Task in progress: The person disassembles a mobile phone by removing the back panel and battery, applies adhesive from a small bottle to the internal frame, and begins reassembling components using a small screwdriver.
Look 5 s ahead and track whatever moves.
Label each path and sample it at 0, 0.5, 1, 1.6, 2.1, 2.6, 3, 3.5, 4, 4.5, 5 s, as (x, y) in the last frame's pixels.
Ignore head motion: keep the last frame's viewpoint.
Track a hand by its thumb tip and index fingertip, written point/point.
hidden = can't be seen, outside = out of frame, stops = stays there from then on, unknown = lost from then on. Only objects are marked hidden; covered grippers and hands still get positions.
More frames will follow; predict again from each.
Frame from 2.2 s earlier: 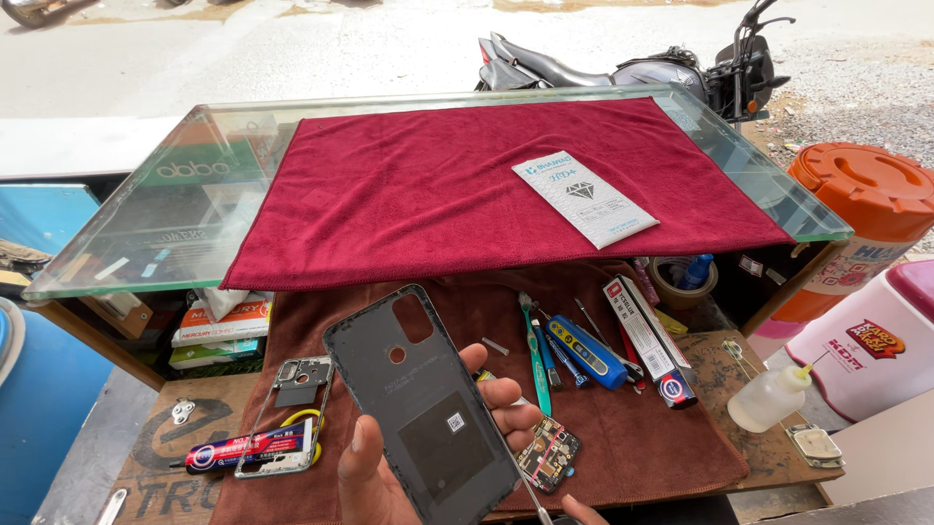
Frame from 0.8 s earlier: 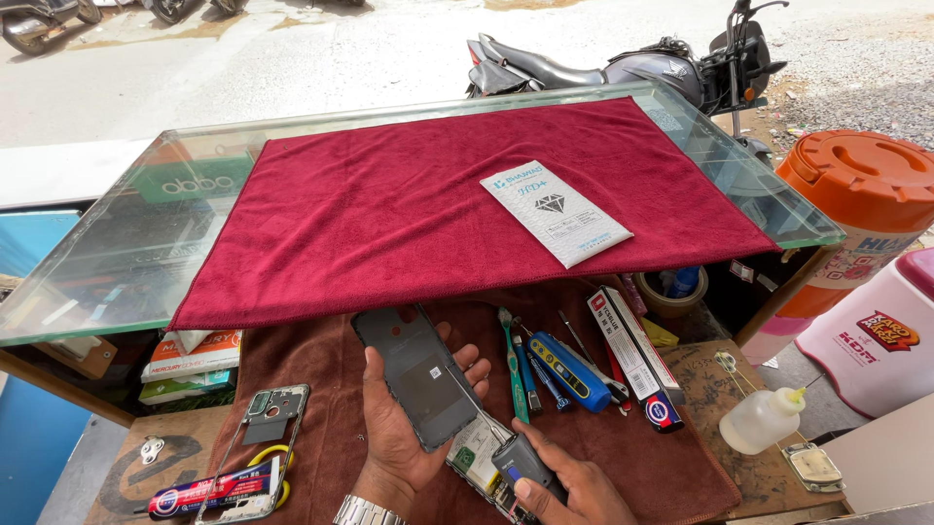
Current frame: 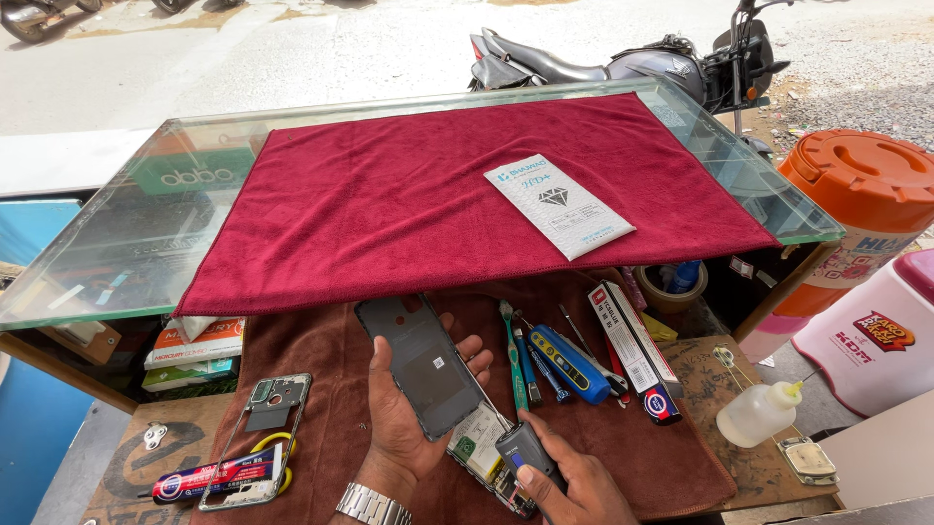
dark gray phone back panel: (419, 363) (420, 364) (421, 368) (422, 374) (435, 379) (431, 377) (433, 382) (431, 379) (435, 382) (440, 388) (451, 413)
gray electric rotary tool with thin metal rod: (531, 462) (534, 462) (536, 463) (533, 465) (533, 463) (534, 464) (534, 465) (533, 463) (532, 465) (535, 462) (552, 456)
left hand: (376, 342)/(444, 324) (376, 343)/(447, 325) (378, 347)/(448, 331) (382, 353)/(458, 344) (400, 361)/(470, 357) (393, 360)/(466, 355) (394, 360)/(468, 359) (393, 361)/(465, 356) (394, 359)/(470, 358) (403, 367)/(475, 364) (419, 381)/(485, 386)
right hand: (527, 459)/(526, 414) (530, 460)/(529, 415) (533, 461)/(530, 414) (528, 463)/(527, 414) (529, 459)/(530, 412) (531, 464)/(530, 415) (530, 465)/(529, 415) (527, 464)/(529, 414) (530, 464)/(529, 414) (531, 458)/(532, 412) (549, 446)/(546, 403)

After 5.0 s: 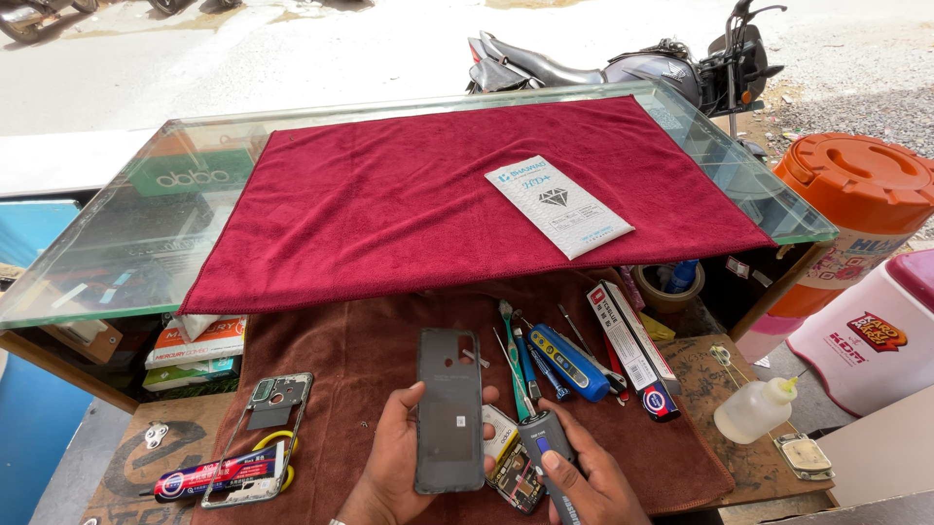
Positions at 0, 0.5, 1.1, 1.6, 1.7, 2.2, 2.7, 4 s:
dark gray phone back panel: (450, 411) (449, 436) (479, 350) (450, 334) (450, 332) (442, 337) (430, 338) (427, 340)
gray electric rotary tool with thin metal rod: (550, 454) (515, 391) (530, 414) (546, 437) (550, 433) (550, 469) stops
left hand: (418, 380)/(483, 385) (420, 348)/(486, 392) (437, 341)/(497, 342) (397, 320)/(464, 309) (416, 318)/(461, 307) (395, 325)/(458, 311) (375, 334)/(443, 307) (364, 341)/(445, 308)
right hand: (547, 443)/(544, 402) (509, 378)/(495, 343) (525, 396)/(516, 355) (545, 432)/(536, 389) (550, 429)/(538, 389) (546, 479)/(544, 423) (541, 480)/(543, 423) (534, 474)/(535, 423)

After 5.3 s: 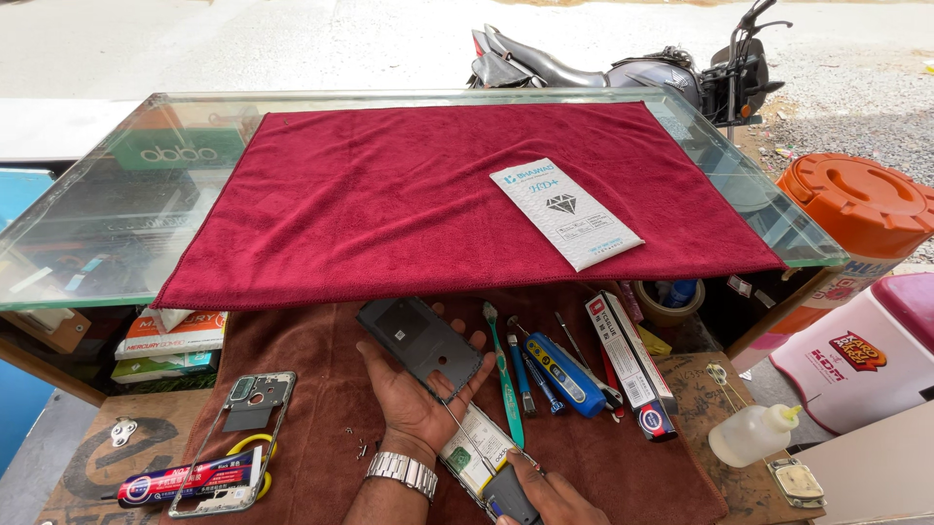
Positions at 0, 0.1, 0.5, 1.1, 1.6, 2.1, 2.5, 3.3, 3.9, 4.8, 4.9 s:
gray electric rotary tool with thin metal rod: (514, 500) (513, 498) (509, 490) (508, 467) (526, 414) (531, 414) (527, 419) (532, 422) (529, 420) (536, 427) (537, 428)
left hand: (352, 349)/(439, 313) (352, 349)/(440, 315) (355, 347)/(444, 315) (358, 347)/(444, 316) (391, 338)/(446, 318) (384, 336)/(444, 319) stops
right hand: (510, 502)/(517, 451) (508, 502)/(514, 450) (500, 495)/(510, 440) (496, 477)/(501, 415) (518, 431)/(502, 372) (520, 431)/(515, 373) (518, 437)/(508, 377) (524, 444)/(511, 385) (521, 439)/(512, 382) (528, 451)/(517, 392) (529, 451)/(516, 392)

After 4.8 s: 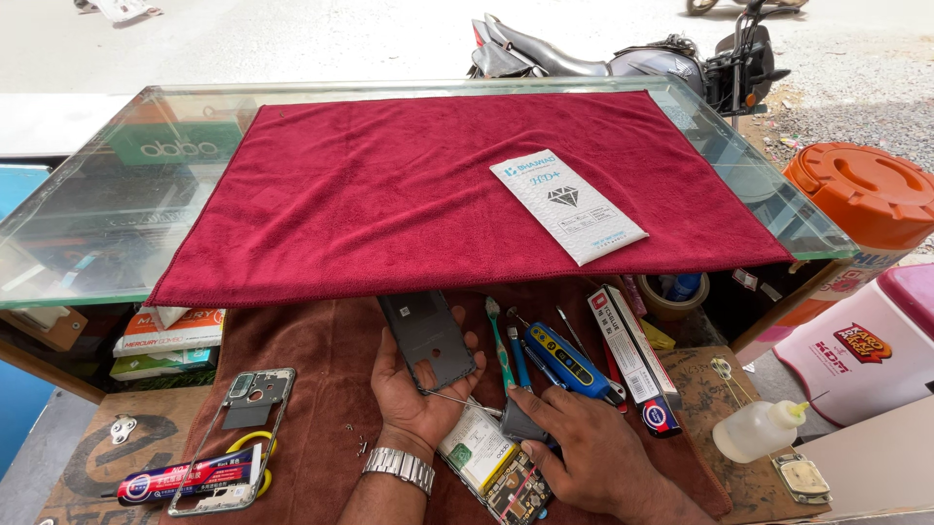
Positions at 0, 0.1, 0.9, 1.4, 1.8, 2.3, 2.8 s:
dark gray phone back panel: (425, 332) (426, 332) (414, 324) (358, 338) (384, 344) (375, 357) (372, 356)
gray electric rotary tool with thin metal rod: (537, 423) (538, 424) (541, 340) (493, 352) (497, 372) (513, 369) (513, 372)
left hand: (383, 328)/(437, 306) (384, 327)/(436, 306) (384, 320)/(429, 302) (364, 348)/(366, 333) (375, 367)/(391, 341) (348, 339)/(390, 339) (338, 336)/(383, 345)
right hand: (529, 447)/(517, 388) (530, 447)/(517, 388) (536, 371)/(549, 295) (487, 373)/(484, 335) (491, 392)/(492, 338) (504, 388)/(506, 341) (506, 394)/(503, 346)

